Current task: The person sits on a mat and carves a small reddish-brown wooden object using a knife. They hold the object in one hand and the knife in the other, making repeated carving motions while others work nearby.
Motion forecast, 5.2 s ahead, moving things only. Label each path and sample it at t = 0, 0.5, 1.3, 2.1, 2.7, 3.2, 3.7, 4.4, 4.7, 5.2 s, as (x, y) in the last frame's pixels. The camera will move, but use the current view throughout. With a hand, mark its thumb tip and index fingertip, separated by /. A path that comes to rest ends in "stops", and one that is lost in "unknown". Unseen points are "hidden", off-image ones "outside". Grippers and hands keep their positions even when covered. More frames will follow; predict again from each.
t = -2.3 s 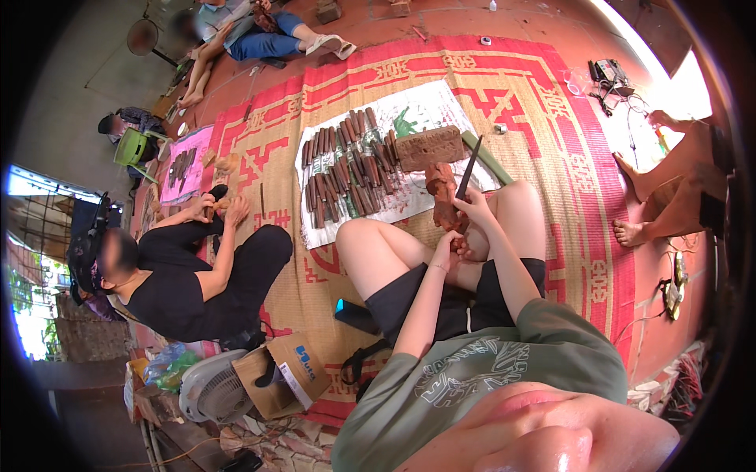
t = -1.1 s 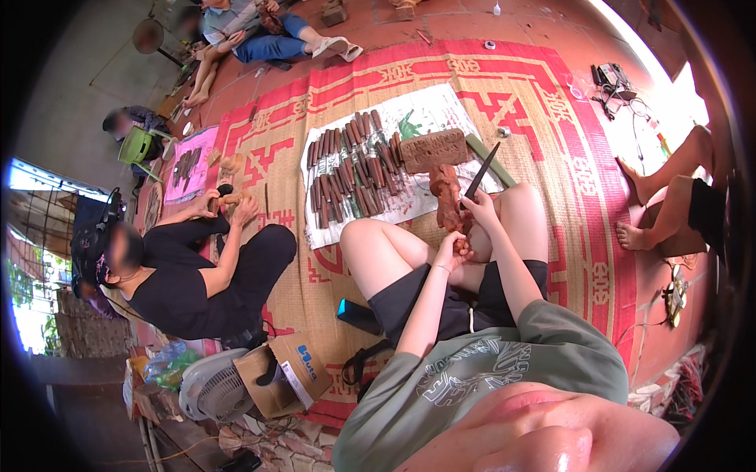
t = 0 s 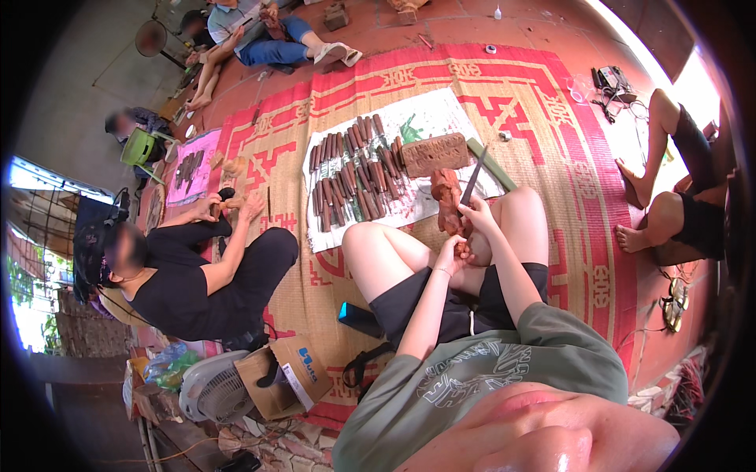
long dark carving knife: (471, 183) (483, 180) (468, 178) (468, 198) (485, 193) (492, 185) (476, 183) (469, 178) (469, 188) (468, 204)
right hand: (459, 205)/(460, 201) (466, 199)/(466, 194) (468, 207)/(472, 203) (486, 201)/(489, 200) (512, 187)/(512, 187) (516, 178)/(517, 178) (485, 176)/(489, 172) (458, 187)/(461, 184) (464, 192)/(463, 191) (462, 204)/(465, 205)

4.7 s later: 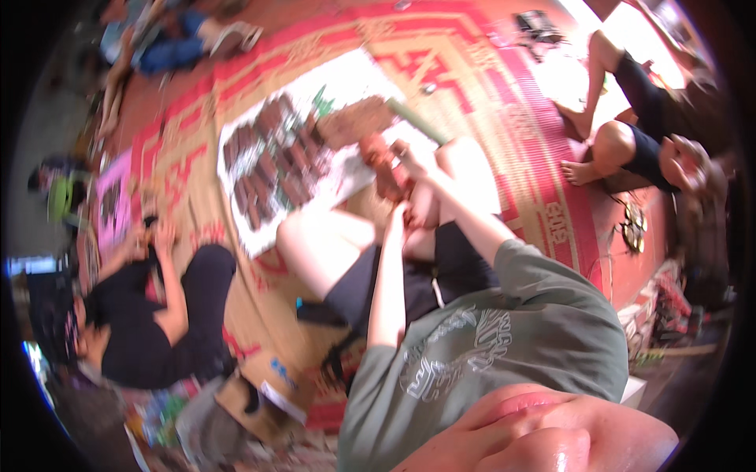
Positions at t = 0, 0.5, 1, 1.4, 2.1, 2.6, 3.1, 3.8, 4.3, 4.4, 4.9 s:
long dark carving knife: (400, 149) (403, 167) (410, 180) (413, 180) (405, 176) (410, 146) (402, 142) stops
right hand: (396, 155)/(394, 154) (396, 169)/(400, 168) (395, 174)/(400, 173) (398, 175)/(402, 174) (397, 177)/(402, 175) (391, 171)/(397, 169) (392, 177)/(398, 172) stops

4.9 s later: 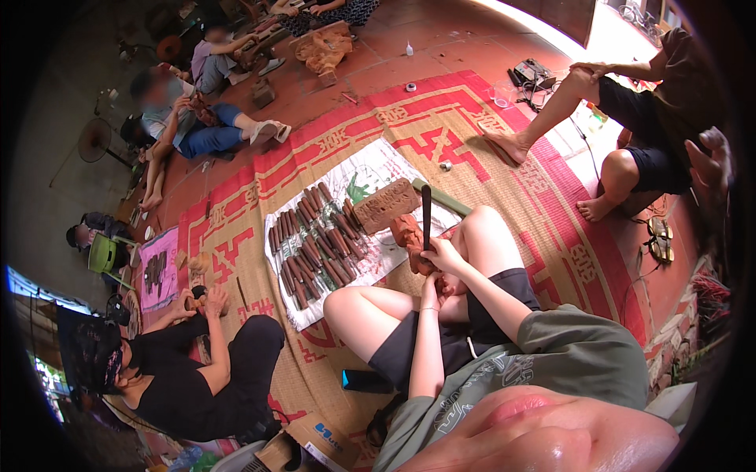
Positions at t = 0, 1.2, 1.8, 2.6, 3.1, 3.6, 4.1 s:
long dark carving knife: (426, 221) (422, 224) (422, 223) (421, 215) (416, 213) (411, 217) (429, 212)
right hand: (424, 254)/(427, 245) (420, 258)/(425, 251) (419, 258)/(424, 251) (416, 250)/(420, 243) (410, 246)/(413, 243) (415, 249)/(417, 242) (423, 244)/(426, 239)

